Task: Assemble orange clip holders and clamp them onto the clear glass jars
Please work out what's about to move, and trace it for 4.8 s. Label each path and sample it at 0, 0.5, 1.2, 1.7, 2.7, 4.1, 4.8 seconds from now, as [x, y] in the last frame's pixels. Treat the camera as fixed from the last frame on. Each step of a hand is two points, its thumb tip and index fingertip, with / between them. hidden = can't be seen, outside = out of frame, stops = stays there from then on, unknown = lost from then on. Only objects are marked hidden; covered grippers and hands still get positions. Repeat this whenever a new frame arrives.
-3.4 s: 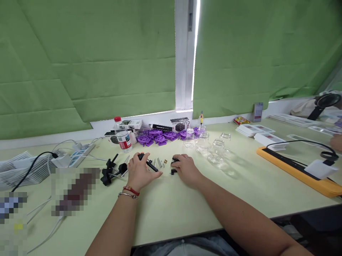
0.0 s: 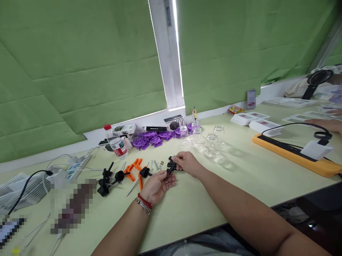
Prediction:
black plastic tube: [171, 169] [170, 168] [177, 180] [177, 173] stops
left hand: [168, 172]/[171, 172] [167, 172]/[169, 174] [173, 173]/[173, 177] [177, 180]/[179, 184] [174, 177]/[177, 179] [163, 170]/[162, 164] [162, 170]/[162, 165]
right hand: [172, 158]/[175, 162] [172, 158]/[174, 161] [181, 179]/[184, 180] [204, 158]/[200, 161] [201, 157]/[200, 161] [180, 155]/[180, 156] [173, 156]/[171, 157]

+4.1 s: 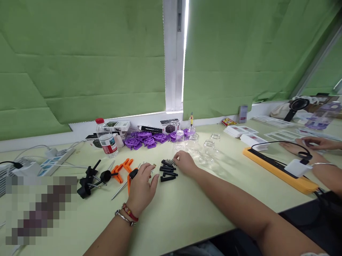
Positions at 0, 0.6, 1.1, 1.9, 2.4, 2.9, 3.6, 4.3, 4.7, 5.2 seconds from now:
black knob with threaded metal rod: [134, 173] [134, 173] [134, 173] [145, 178] [149, 187] [145, 184] [145, 204] [109, 162] [119, 160] [156, 145]
orange plastic clip: [129, 184] [129, 184] [129, 184] [131, 191] [133, 198] [131, 196] [125, 210] [108, 182] [118, 180] [126, 162]
left hand: [156, 174]/[155, 167] [156, 174]/[156, 168] [124, 166]/[124, 169] [137, 181]/[141, 177] [144, 189]/[150, 186] [140, 187]/[144, 183] [138, 207]/[148, 197] [113, 171]/[116, 166] [121, 165]/[118, 163] [132, 165]/[130, 162]
right hand: [174, 160]/[173, 161] [166, 160]/[164, 161] [174, 151]/[172, 152] [151, 188]/[156, 194] [150, 186]/[150, 183] [150, 201]/[146, 179] [150, 197]/[153, 197] [151, 168]/[151, 170] [141, 172]/[141, 173] [159, 149]/[161, 150]

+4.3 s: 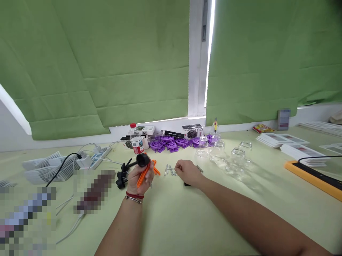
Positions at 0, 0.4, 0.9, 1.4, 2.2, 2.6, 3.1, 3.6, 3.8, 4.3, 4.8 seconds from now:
black knob with threaded metal rod: [143, 159] [148, 159] [182, 148] [196, 159] [153, 197] [138, 195] [134, 194] [129, 193] stops
orange plastic clip: [143, 175] [148, 176] [155, 161] [156, 163] [158, 165] stops
left hand: [147, 166]/[149, 163] [150, 163]/[148, 161] [159, 164]/[157, 161] [160, 163]/[160, 163] [161, 196]/[157, 191] [139, 189]/[138, 188] [138, 182]/[135, 183] [126, 181]/[130, 178] [130, 181]/[131, 185] [130, 171]/[132, 173] [157, 168]/[159, 169]
right hand: [176, 169]/[176, 172] [166, 172]/[166, 173] [185, 152]/[186, 153] [201, 162]/[198, 162] [180, 208]/[169, 199] [181, 211]/[171, 202] [183, 213]/[174, 208] [183, 214]/[174, 208] [183, 215]/[174, 208] [183, 214]/[173, 207] [184, 191]/[177, 190]

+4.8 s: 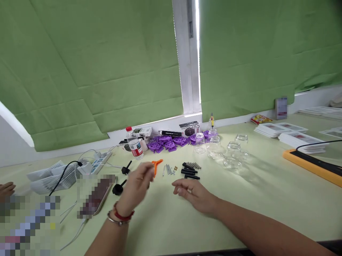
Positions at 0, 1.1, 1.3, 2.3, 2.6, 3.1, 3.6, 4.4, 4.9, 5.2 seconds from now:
black knob with threaded metal rod: hidden [150, 195] [150, 196] [148, 184] [148, 183] [122, 173] [126, 180] [129, 180] stops
left hand: [151, 169]/[153, 170] [175, 187]/[175, 193] [176, 187]/[175, 193] [167, 187]/[168, 192] [164, 186]/[170, 188] [125, 153]/[127, 152] [136, 163]/[134, 163] [121, 170]/[122, 174] [132, 170]/[131, 177] [130, 175]/[126, 175]
right hand: [179, 189]/[173, 189] [176, 184]/[178, 187] [176, 183]/[180, 188] [181, 165]/[179, 167] [180, 166]/[178, 168] [187, 163]/[181, 167] [192, 168]/[186, 172] [190, 171]/[186, 176] stops

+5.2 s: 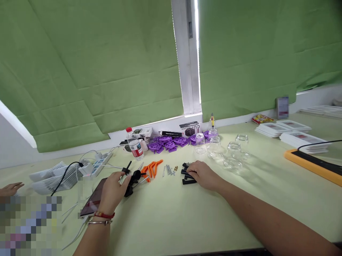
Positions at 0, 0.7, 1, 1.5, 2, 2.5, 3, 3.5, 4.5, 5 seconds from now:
black knob with threaded metal rod: [129, 190] [139, 197] [139, 195] [160, 184] [154, 171] [146, 171] [147, 171] [153, 171] [160, 174] [160, 173]
small metal nut: hidden hidden hidden hidden hidden hidden [175, 170] [181, 165] stops
left hand: [130, 176]/[127, 175] [137, 197]/[139, 193] [144, 195]/[140, 187] [161, 187]/[168, 178] [159, 159]/[160, 164] [152, 159]/[151, 166] [154, 160]/[152, 166] [158, 161]/[157, 168] [164, 163]/[163, 170] [165, 163]/[164, 169]
right hand: [191, 172]/[187, 175] [192, 182]/[192, 158] [192, 181]/[191, 159] [176, 166]/[177, 172] [169, 161]/[170, 167] [180, 164]/[177, 165] [177, 170]/[175, 171] [181, 166]/[184, 165] [182, 167]/[183, 167] [184, 167]/[183, 167]

